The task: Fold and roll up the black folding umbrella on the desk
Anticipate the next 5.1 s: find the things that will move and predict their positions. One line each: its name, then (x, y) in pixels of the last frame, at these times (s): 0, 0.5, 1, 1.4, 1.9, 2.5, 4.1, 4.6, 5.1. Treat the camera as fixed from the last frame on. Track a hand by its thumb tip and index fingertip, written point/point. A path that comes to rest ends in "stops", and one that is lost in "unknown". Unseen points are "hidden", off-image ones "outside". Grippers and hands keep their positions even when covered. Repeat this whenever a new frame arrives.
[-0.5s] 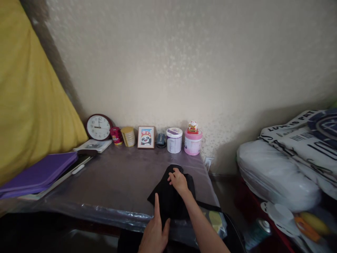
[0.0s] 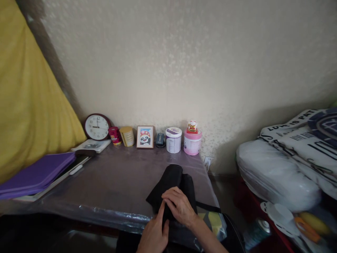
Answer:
left hand: (166, 220)/(163, 201) (166, 218)/(161, 198) (167, 215)/(159, 199) (165, 210)/(157, 198) stops
right hand: (167, 198)/(161, 197) (177, 168)/(175, 164) (188, 176)/(185, 172) (195, 181)/(193, 182) (190, 183)/(188, 181) (181, 199)/(177, 192) (174, 170)/(174, 168) (167, 174)/(170, 169) (166, 199)/(160, 198)

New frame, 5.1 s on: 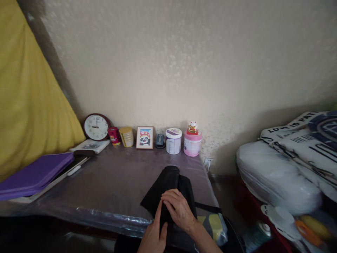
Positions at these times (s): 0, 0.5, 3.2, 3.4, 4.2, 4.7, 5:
black folding umbrella: (168, 190) (167, 197) (173, 195) (172, 195) (175, 197) (172, 198) (172, 198)
left hand: (165, 221)/(161, 202) (166, 220)/(160, 201) (166, 217)/(167, 214) (168, 218)/(167, 211) (170, 215)/(164, 208) (169, 216)/(164, 207) (167, 216)/(164, 204)
right hand: (166, 201)/(160, 200) (171, 172)/(167, 168) unknown

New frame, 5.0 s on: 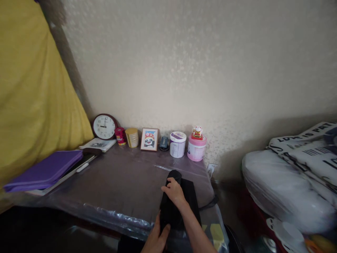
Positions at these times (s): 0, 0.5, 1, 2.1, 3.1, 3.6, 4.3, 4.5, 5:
black folding umbrella: (174, 203) (174, 201) (175, 193) (175, 202) (174, 201) (171, 204) (173, 195) (173, 195) (171, 201)
left hand: (168, 222)/(165, 208) (170, 230)/(165, 204) (168, 233)/(160, 206) (171, 225)/(159, 207) (170, 224)/(159, 207) (168, 228)/(159, 205) (166, 230)/(160, 208) (168, 232)/(160, 207) (169, 229)/(160, 204)
right hand: (164, 187)/(166, 180) (163, 190)/(163, 182) (168, 204)/(162, 201) (195, 190)/(193, 190) (181, 179)/(179, 180) (168, 180)/(169, 177) (163, 203)/(157, 203) (165, 202)/(159, 200) (172, 172)/(169, 170)

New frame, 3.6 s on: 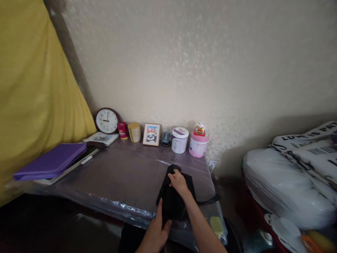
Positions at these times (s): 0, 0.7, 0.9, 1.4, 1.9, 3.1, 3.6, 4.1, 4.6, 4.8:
black folding umbrella: (173, 197) (175, 189) (175, 188) (172, 194) (175, 195) (170, 195) (170, 195) (173, 188) (171, 195) (171, 194)
right hand: (170, 174)/(171, 172) (165, 196)/(160, 196) (167, 195)/(162, 193) (174, 167)/(171, 165) (195, 183)/(193, 183) (168, 177)/(170, 172) (164, 177)/(163, 178) (166, 196)/(159, 197) (167, 174)/(163, 173) (176, 166)/(174, 165)

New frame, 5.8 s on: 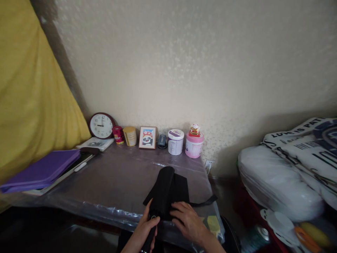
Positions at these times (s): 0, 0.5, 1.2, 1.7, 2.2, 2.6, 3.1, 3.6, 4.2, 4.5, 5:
left hand: (161, 213)/(151, 200) (161, 212)/(151, 199) (161, 213)/(151, 199) (164, 216)/(153, 199) (162, 219)/(149, 202) (162, 220)/(153, 200) (162, 220)/(155, 201) (163, 217)/(153, 201) (158, 211)/(151, 200) stops
right hand: (175, 218)/(169, 214) (189, 186)/(187, 186) (184, 176)/(181, 178) (169, 169)/(168, 168) (164, 172)/(166, 171) (159, 184)/(156, 180) (162, 191)/(156, 189) (177, 173)/(173, 171) (182, 190)/(178, 186) (186, 182)/(183, 184) (183, 177)/(181, 182)

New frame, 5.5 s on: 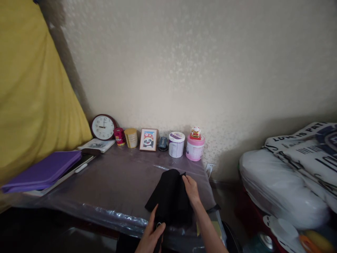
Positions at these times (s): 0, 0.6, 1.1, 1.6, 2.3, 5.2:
black folding umbrella: (170, 198) (166, 198) (165, 202) (167, 197) (168, 197) (178, 188)
right hand: (184, 176)/(181, 178) (169, 175)/(170, 174) (163, 181)/(162, 178) (160, 196)/(157, 194) (177, 168)/(174, 166) (185, 183)/(185, 175)

